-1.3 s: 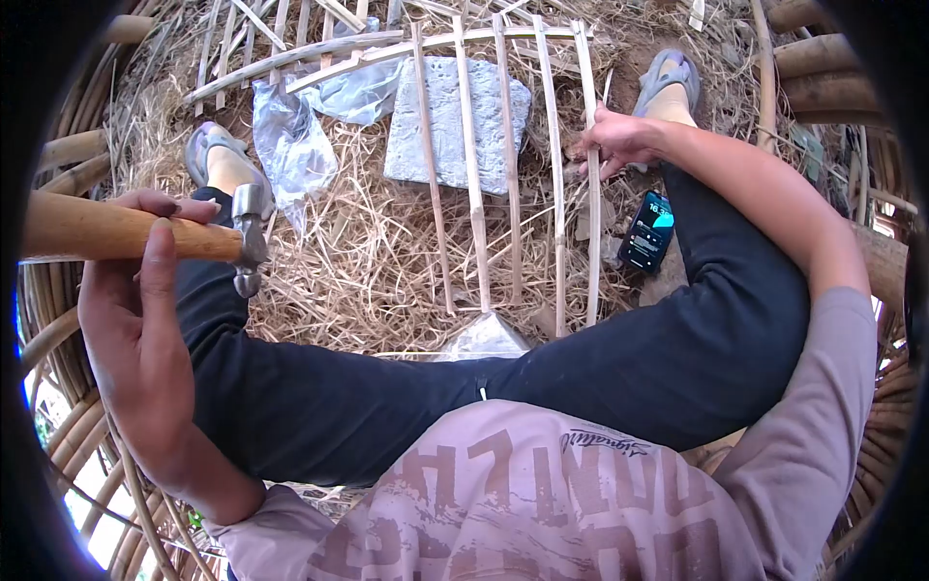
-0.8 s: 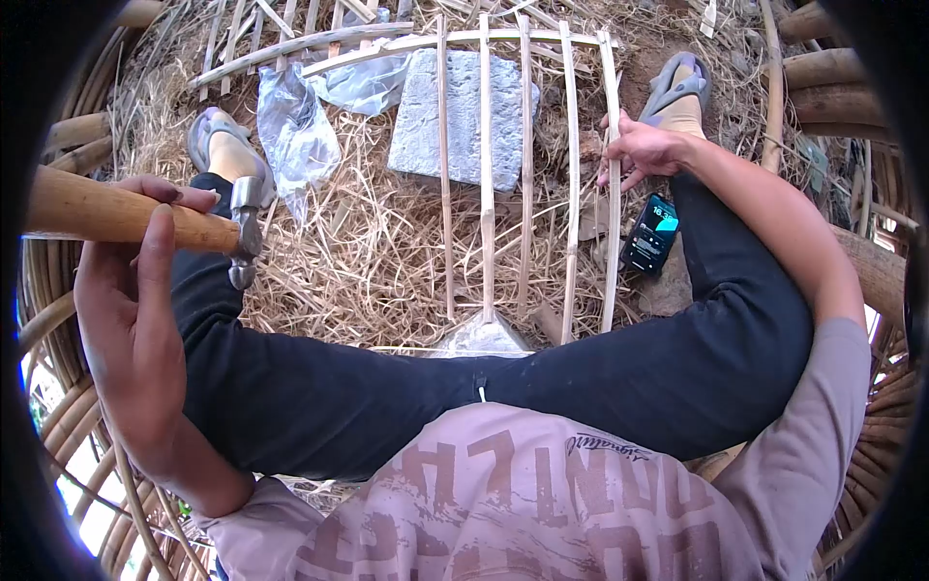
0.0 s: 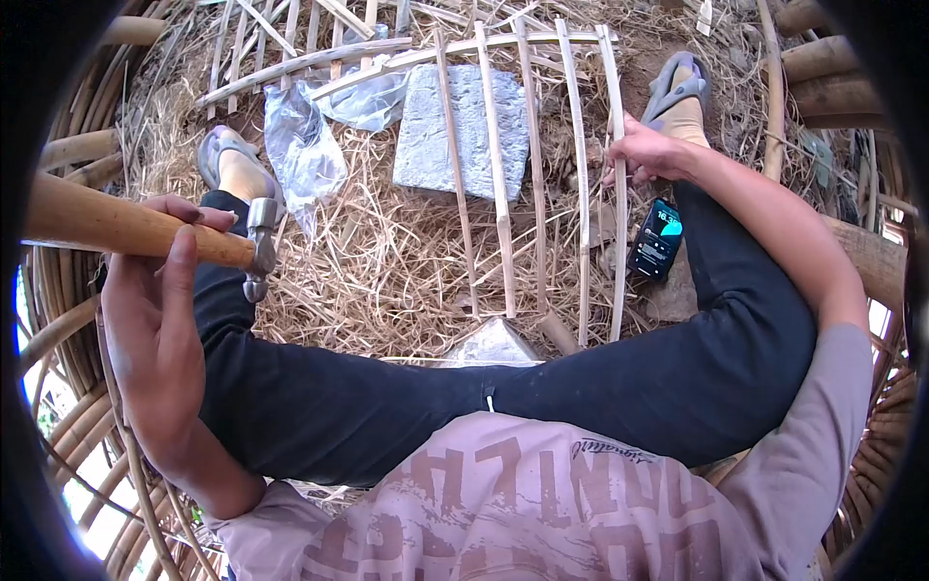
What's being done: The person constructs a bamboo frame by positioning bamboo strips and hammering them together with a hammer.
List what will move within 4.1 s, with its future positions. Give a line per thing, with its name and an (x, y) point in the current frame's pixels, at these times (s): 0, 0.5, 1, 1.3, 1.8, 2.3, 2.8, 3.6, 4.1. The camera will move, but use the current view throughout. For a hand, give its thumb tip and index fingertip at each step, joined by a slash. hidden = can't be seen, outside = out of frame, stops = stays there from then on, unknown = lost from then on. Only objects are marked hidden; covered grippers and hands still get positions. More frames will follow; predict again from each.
ball-peen hammer with wooden handle: (171, 237) (185, 254) (174, 252) (175, 253) (188, 250) (202, 241) (278, 192) (383, 121) (549, 245)
bamboo frame with five slats and a crosspiece: (536, 157) (532, 154) (534, 146) (540, 148) (554, 165) (563, 177) (575, 193) (557, 202) (557, 202)
left hand: (177, 230)/(192, 205) (181, 245)/(194, 221) (176, 247)/(185, 225) (179, 248)/(188, 226) (187, 246)/(196, 227) (208, 239)/(217, 215) (302, 215)/(301, 189) (379, 186)/(373, 160) (483, 268)/(497, 238)
right hand: (606, 153)/(603, 132) (593, 116)/(599, 125) (605, 100)/(607, 115) (612, 95)/(614, 114) (623, 132)/(627, 146) (615, 147)/(617, 151) (628, 132)/(625, 135) (652, 105)/(659, 93) (629, 261)/(643, 220)

